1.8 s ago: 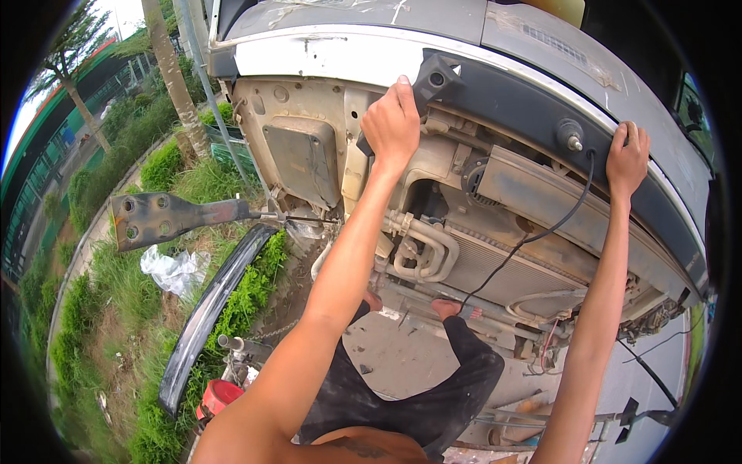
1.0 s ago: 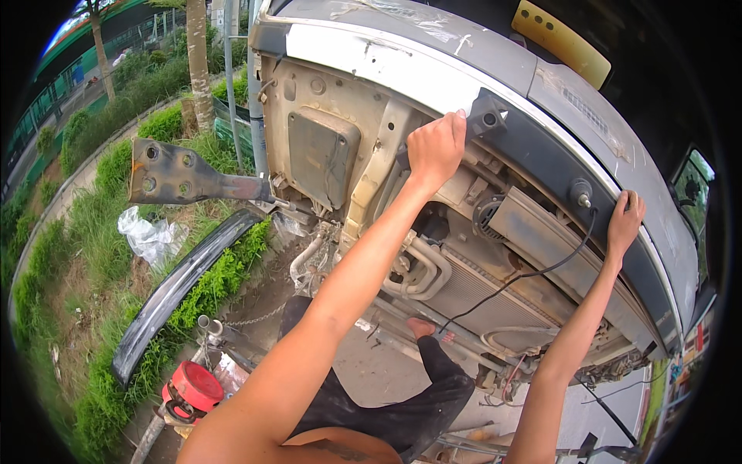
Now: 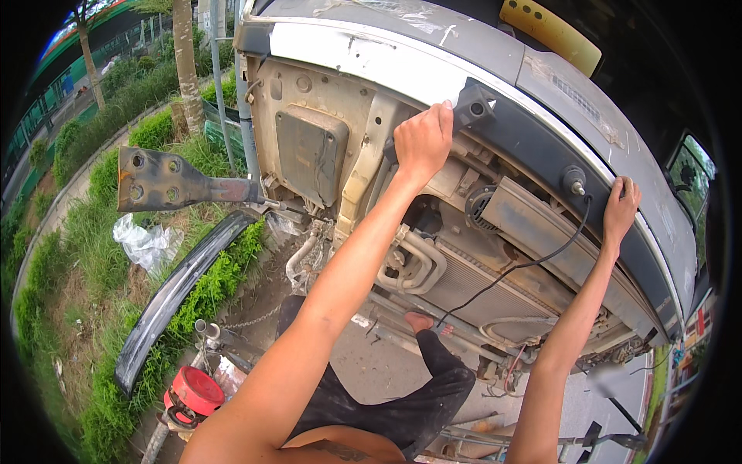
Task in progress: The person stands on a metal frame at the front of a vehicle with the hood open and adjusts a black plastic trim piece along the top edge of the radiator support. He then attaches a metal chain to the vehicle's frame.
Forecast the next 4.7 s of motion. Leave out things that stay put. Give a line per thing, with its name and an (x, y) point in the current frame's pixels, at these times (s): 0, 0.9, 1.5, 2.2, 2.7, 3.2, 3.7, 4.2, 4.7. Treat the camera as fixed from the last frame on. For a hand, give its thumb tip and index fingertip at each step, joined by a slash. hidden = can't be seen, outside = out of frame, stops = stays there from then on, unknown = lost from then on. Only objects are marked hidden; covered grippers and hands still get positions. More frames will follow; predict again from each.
long steel bolt: hidden hidden hidden hidden hidden (519, 423) (502, 406) (490, 399) (454, 405)
left hand: (447, 104)/(442, 119) (447, 104)/(440, 122) (443, 103)/(437, 120) (418, 81)/(397, 86) (390, 70)/(368, 83) (433, 125)/(414, 113) (495, 407)/(507, 400) (488, 396)/(488, 394) (455, 400)/(450, 406)

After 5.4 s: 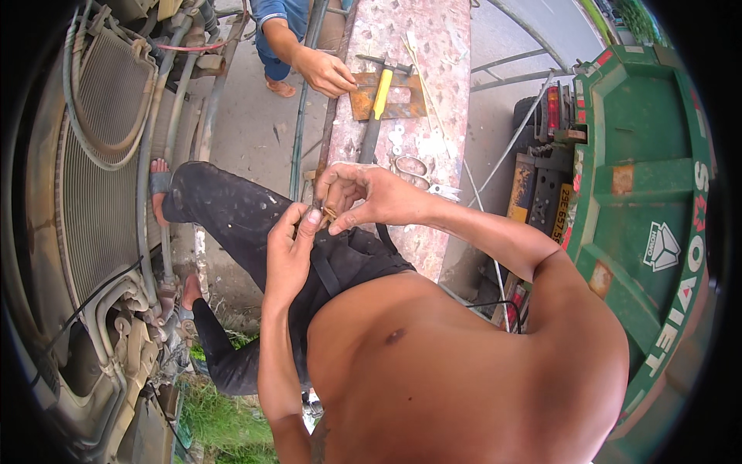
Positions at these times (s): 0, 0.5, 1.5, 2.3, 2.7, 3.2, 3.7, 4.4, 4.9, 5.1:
metal chain with rusty hook: (186, 338) (186, 338) (186, 338) (186, 338) (186, 338) (186, 338) (186, 338) (178, 353) (184, 463) outside
long steel bolt: (318, 209) (327, 206) (355, 196) (345, 186) (282, 209) (191, 296) (189, 336) (225, 257) (178, 352) (164, 393)
flat metal washer: (392, 137) (392, 137) (392, 137) (351, 150) (285, 193) (187, 292) hidden hidden hidden hidden
left hand: (314, 210)/(319, 224) (334, 213)/(334, 206) (352, 210)/(354, 194) (349, 199)/(344, 182) (281, 223)/(280, 217) (200, 302)/(202, 304) (172, 364)/(179, 353) (193, 344)/(199, 342) outside unknown
right hand: (335, 230)/(334, 207) (395, 162)/(392, 153) (407, 139)/(402, 132) (361, 151)/(356, 146) (288, 185)/(281, 183) (188, 288)/(179, 285) (192, 338)/(189, 333) (232, 259)/(230, 257) stops

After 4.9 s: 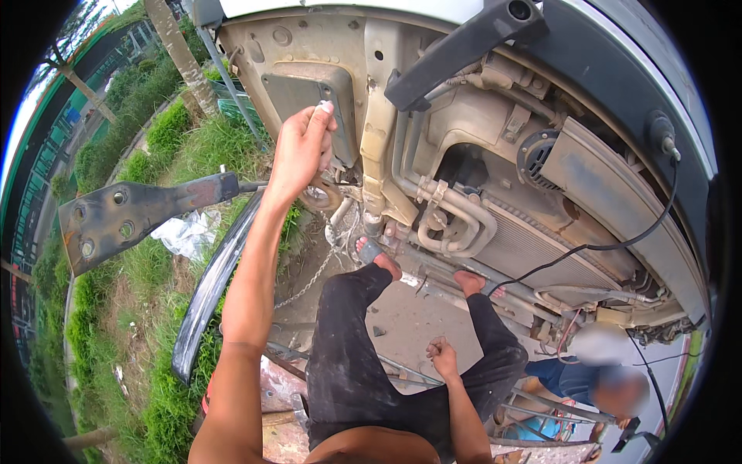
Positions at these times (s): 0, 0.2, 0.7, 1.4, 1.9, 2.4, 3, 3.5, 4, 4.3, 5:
metal chain with rusty hook: (334, 220) (277, 149) (294, 86) (328, 68) (329, 71) (331, 70) stops
long steel bolt: (414, 292) (399, 255) (335, 110) hidden hidden hidden hidden hidden hidden hidden hidden
left hand: (330, 104)/(331, 130) outside outside outside outside outside outside stops
right hand: (430, 345)/(431, 344) (428, 344)/(429, 341) (349, 114)/(341, 108) (363, 9)/outside (386, 5)/outside (384, 2)/outside (389, 6)/outside (389, 2)/outside (392, 4)/outside stops

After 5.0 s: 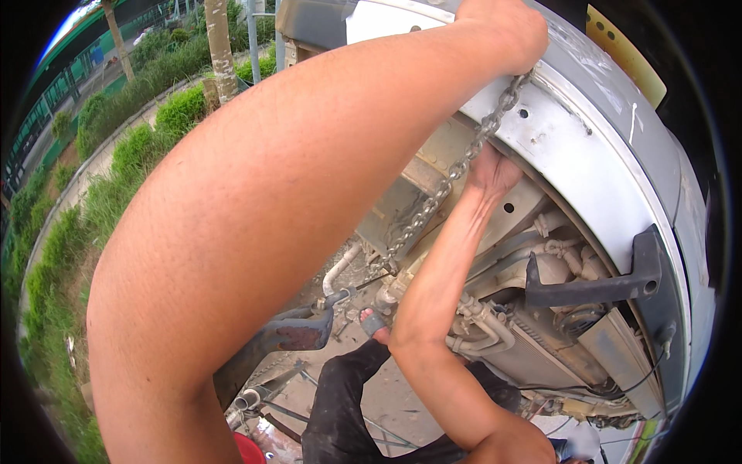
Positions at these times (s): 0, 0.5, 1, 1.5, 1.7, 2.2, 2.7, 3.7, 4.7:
metal chain with rusty hook: (445, 188) (445, 189) (434, 172) (435, 170) (442, 180) (446, 197) (432, 193) (412, 223) hidden
left hand: (525, 40)/(516, 40) (519, 39)/(514, 41) (518, 19)/(490, 19) (533, 41)/(498, 38) (552, 84)/(508, 76) (559, 88)/(524, 74) (538, 50)/(507, 51) (499, 60)/(486, 43) unknown
right hand: (531, 135)/(527, 110) (528, 136)/(523, 111) (525, 145)/(515, 107) (513, 128)/(531, 114) (508, 121)/(521, 111) (509, 122)/(516, 111) (518, 124)/(516, 112) (502, 113)/(502, 102) (476, 158)/(461, 142)

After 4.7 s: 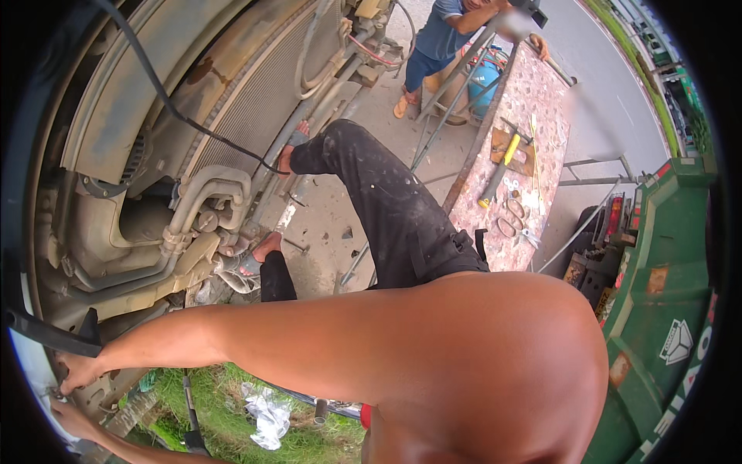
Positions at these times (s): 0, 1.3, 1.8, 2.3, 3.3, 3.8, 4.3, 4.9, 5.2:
metal chain with rusty hook: hidden (129, 345) (146, 303) (117, 337) stops
small metal nut: hidden hidden (374, 405) (374, 405) (374, 405) (374, 405) (307, 430) (183, 447) (115, 439)
right hand: (76, 404)/(69, 376) (492, 140)/(491, 135) unknown

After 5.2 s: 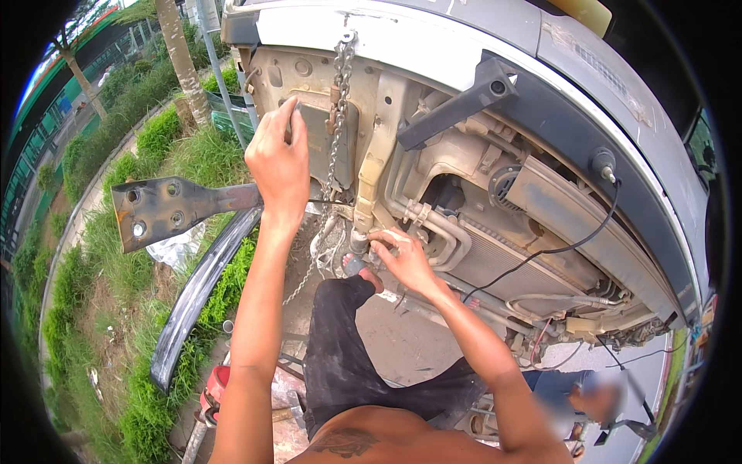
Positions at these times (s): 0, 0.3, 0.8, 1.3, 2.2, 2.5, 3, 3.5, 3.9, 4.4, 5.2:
small metal nut: (294, 102) (311, 73) (333, 39) (342, 35) stops
left hand: (297, 115)/(294, 99) (342, 36)/(337, 29) (338, 38)/(334, 32) (350, 33)/(339, 33) (339, 34)/(332, 24) (338, 37)/(333, 30) (337, 34)/(327, 37) (338, 28)/(329, 33) (335, 32)/(325, 33) (334, 30)/(321, 43) (340, 29)/(327, 32)
right hand: (377, 246)/(375, 237) (381, 182)/(378, 175) (370, 140)/(367, 134) (366, 235)/(355, 223) outside (427, 0)/outside outside outside outside outside outside

